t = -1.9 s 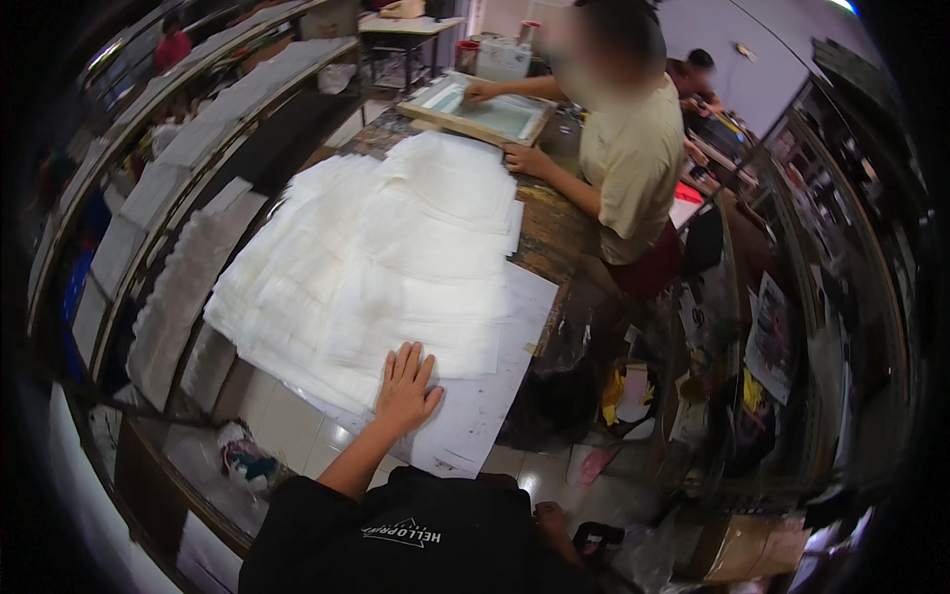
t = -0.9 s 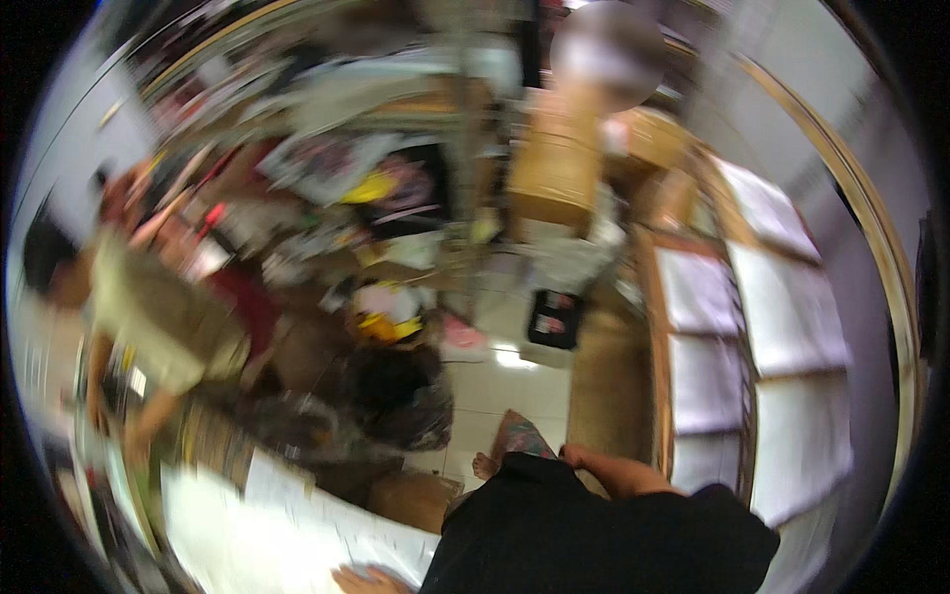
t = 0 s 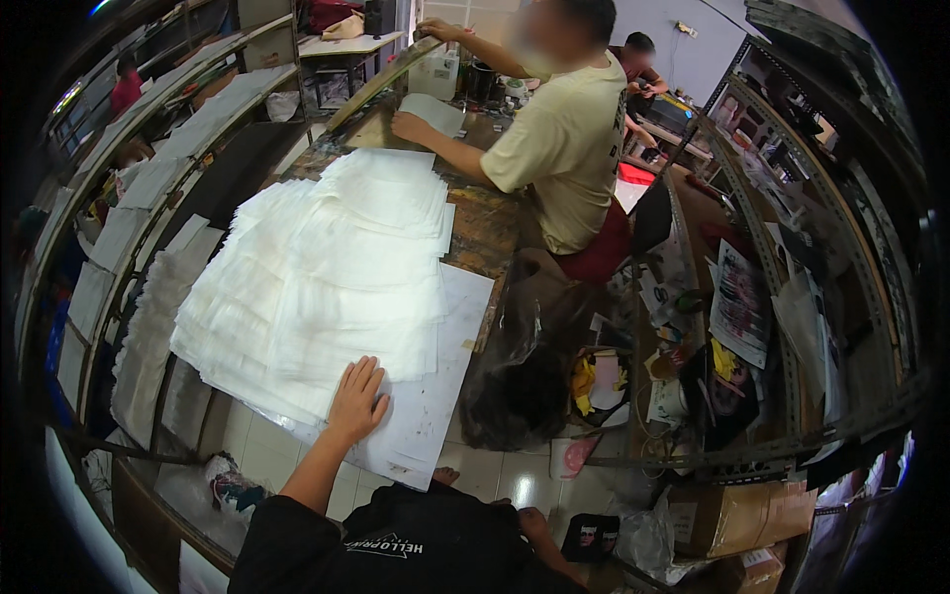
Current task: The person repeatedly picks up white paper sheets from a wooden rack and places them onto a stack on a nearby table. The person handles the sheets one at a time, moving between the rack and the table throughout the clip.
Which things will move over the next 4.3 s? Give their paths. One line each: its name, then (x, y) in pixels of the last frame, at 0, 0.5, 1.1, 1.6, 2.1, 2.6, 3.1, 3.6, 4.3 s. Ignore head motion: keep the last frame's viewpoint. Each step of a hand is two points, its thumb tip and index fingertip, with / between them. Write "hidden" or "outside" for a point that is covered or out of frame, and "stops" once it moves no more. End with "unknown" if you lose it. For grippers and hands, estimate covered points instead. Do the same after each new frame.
white printed sheet: (433, 113) (433, 113) (422, 245) (419, 225) (599, 469) outside hidden hidden hidden
left hand: (385, 398)/(381, 372) (399, 358)/(394, 338) (396, 288)/(399, 285) (397, 270)/(393, 266) (541, 457)/(542, 451) (562, 489)/(563, 483) (538, 496)/(539, 490) (527, 496)/(528, 490) (526, 493)/(528, 488)
right hand: (517, 511)/(519, 512) (530, 519)/(531, 519) (522, 523)/(521, 525) (502, 473)/(498, 477) (555, 450)/(547, 448) outside unknown

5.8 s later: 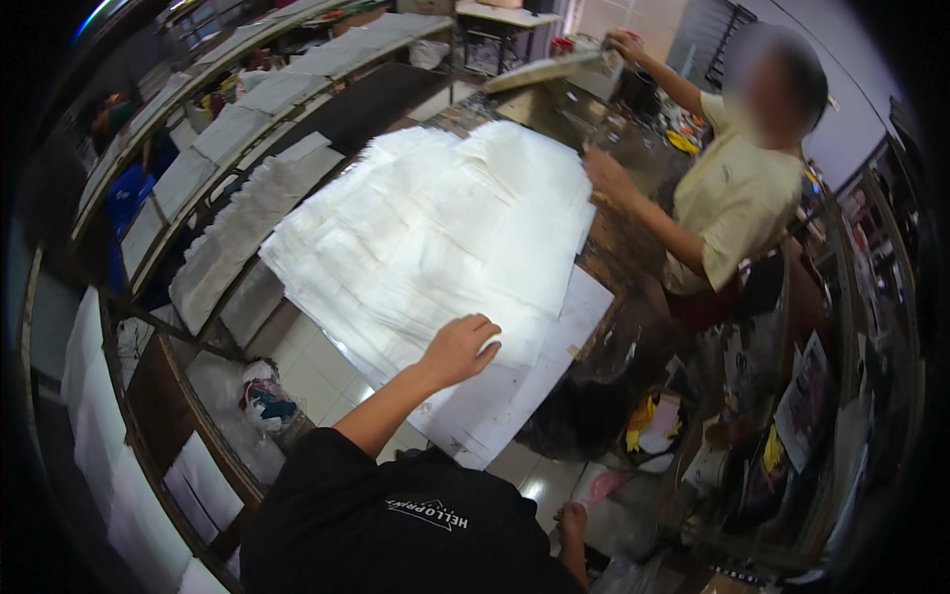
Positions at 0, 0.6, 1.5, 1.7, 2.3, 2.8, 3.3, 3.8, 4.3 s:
white printed sheet: (537, 260) (530, 286) (627, 555) outside hidden hidden hidden hidden hidden
left hand: (495, 344)/(494, 333) (500, 331)/(501, 327) (577, 545)/(586, 544) (566, 566)/(581, 565) (579, 524)/(590, 520) (568, 523)/(579, 521) (564, 524)/(575, 521) (562, 512)/(572, 508) (566, 491)/(576, 481)
right hand: (565, 503)/(563, 504) (531, 527)/(527, 530) (600, 548)/(604, 545) outside unknown

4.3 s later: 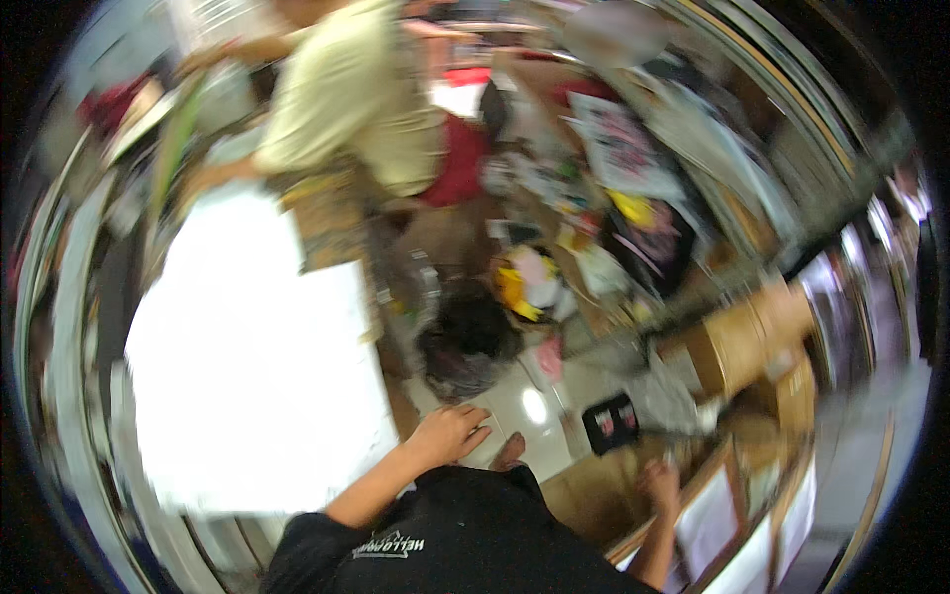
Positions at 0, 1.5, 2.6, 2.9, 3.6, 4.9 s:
white printed sheet: hidden (226, 279) (384, 359) (460, 372) (535, 394) (534, 406)
left hand: (487, 431)/(486, 415) (243, 324)/(244, 321) (421, 413)/(417, 401) (494, 420)/(505, 414) (488, 360)/(512, 353) (379, 366)/(393, 363)
right hand: (650, 466)/(646, 473) (561, 457)/(561, 458) (423, 394)/(418, 385) (509, 387)/(505, 377) (598, 438)/(596, 435) (578, 431)/(576, 428)

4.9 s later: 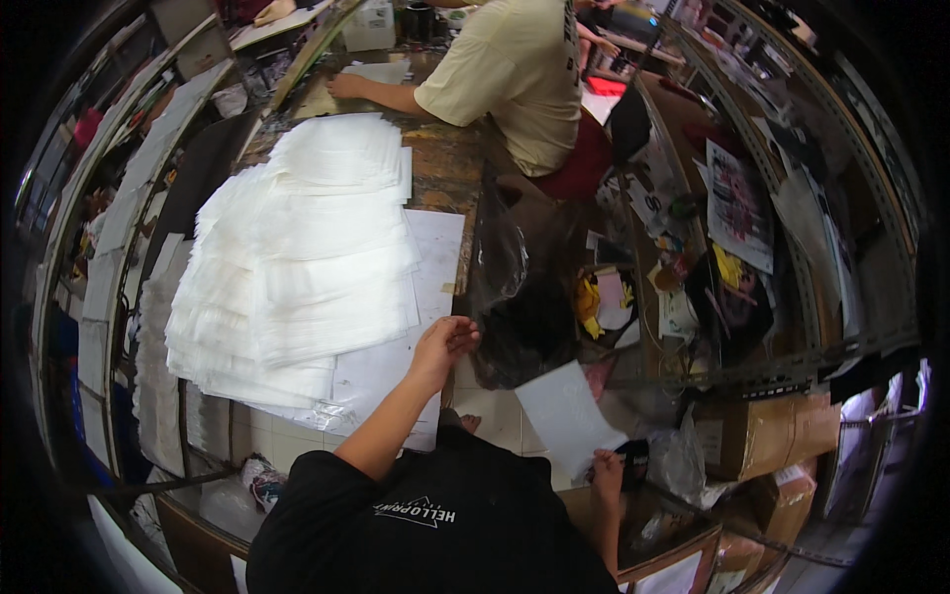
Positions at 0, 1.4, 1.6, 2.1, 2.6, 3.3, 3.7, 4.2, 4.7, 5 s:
white printed sheet: (568, 417) (558, 465) (610, 491) (755, 541) outside outside outside outside hidden hidden
white printed sheet: (377, 71) (370, 202) (335, 204) (441, 254) (574, 320) (609, 443) (645, 454) (749, 526) outside outside
left hand: (451, 319)/(465, 321) (352, 248)/(350, 252) (329, 254)/(324, 253) (349, 234)/(339, 233) (557, 329)/(557, 317) (607, 420)/(608, 415) (639, 441)/(643, 435) (726, 516)/(741, 512) (652, 489)/(659, 482) (629, 487)/(632, 481)
right hand: (596, 457)/(596, 454) (574, 466)/(584, 458) (581, 446)/(588, 441) (766, 573)/(768, 568) outside outside outside (754, 510)/(745, 508) outside outside

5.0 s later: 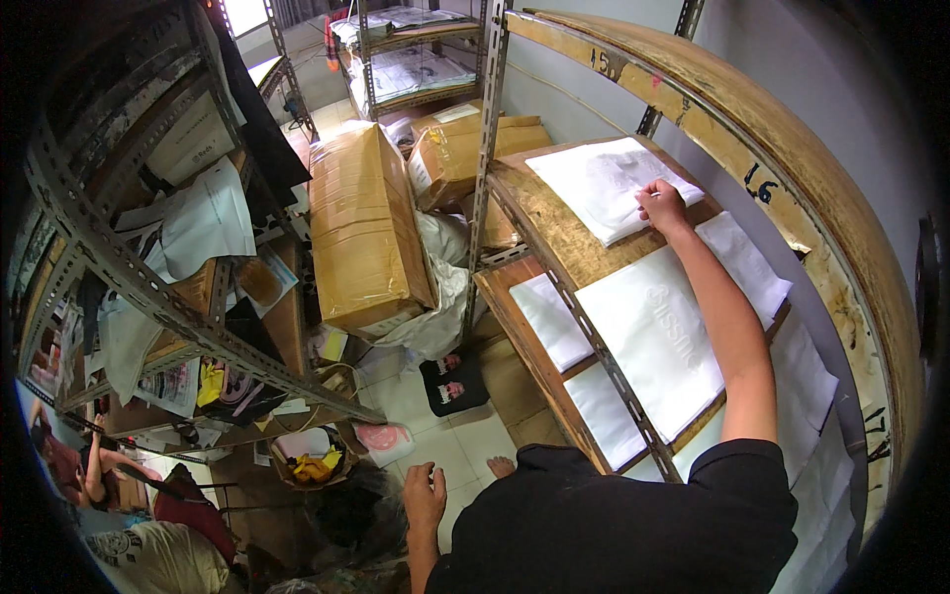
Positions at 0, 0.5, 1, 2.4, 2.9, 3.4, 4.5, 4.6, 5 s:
white printed sheet: hidden hidden hidden (337, 582) (453, 413) (613, 289) (584, 298) stops
left hand: (439, 472)/(433, 466) (443, 482)/(437, 476) (418, 518)/(411, 511) (398, 578)/(390, 578) (469, 558)/(461, 552) (508, 573)/(502, 572) (477, 559)/(472, 556) (452, 563)/(447, 560) outside
right hand: (637, 194)/(642, 195) (636, 198)/(641, 200) (585, 181)/(595, 185) (379, 576)/(375, 571) (498, 384)/(499, 376) (655, 299)/(657, 298) (573, 323)/(572, 321) (505, 373)/(507, 376) (444, 500)/(447, 498)

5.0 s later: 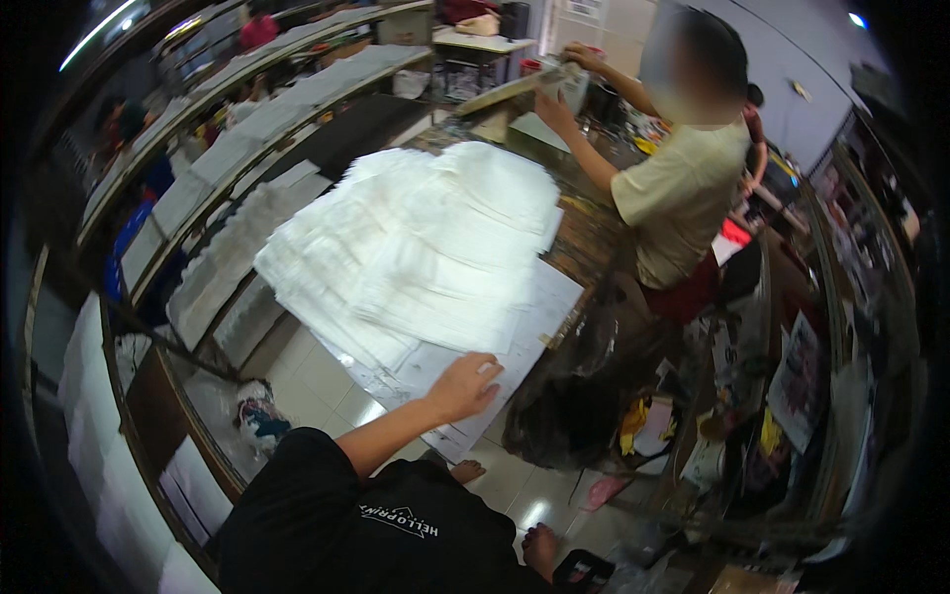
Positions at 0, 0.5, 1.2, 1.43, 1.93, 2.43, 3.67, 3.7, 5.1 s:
white printed sheet: (540, 131) (540, 131) (540, 131) (513, 235) (557, 316) (588, 560) outside outside hidden
left hand: (494, 388)/(500, 368) (441, 372)/(439, 347) (477, 303)/(482, 283) (481, 278)/(483, 271) (526, 348)/(526, 345) (541, 529)/(545, 524) (493, 490)/(498, 482) (493, 489)/(497, 482) (449, 347)/(457, 320)
right hand: (541, 525)/(537, 524) (566, 522)/(563, 525) (552, 528)/(547, 530) (546, 529)/(544, 531) (538, 477)/(554, 472) (559, 538)/(563, 534) outside outside (501, 486)/(501, 488)

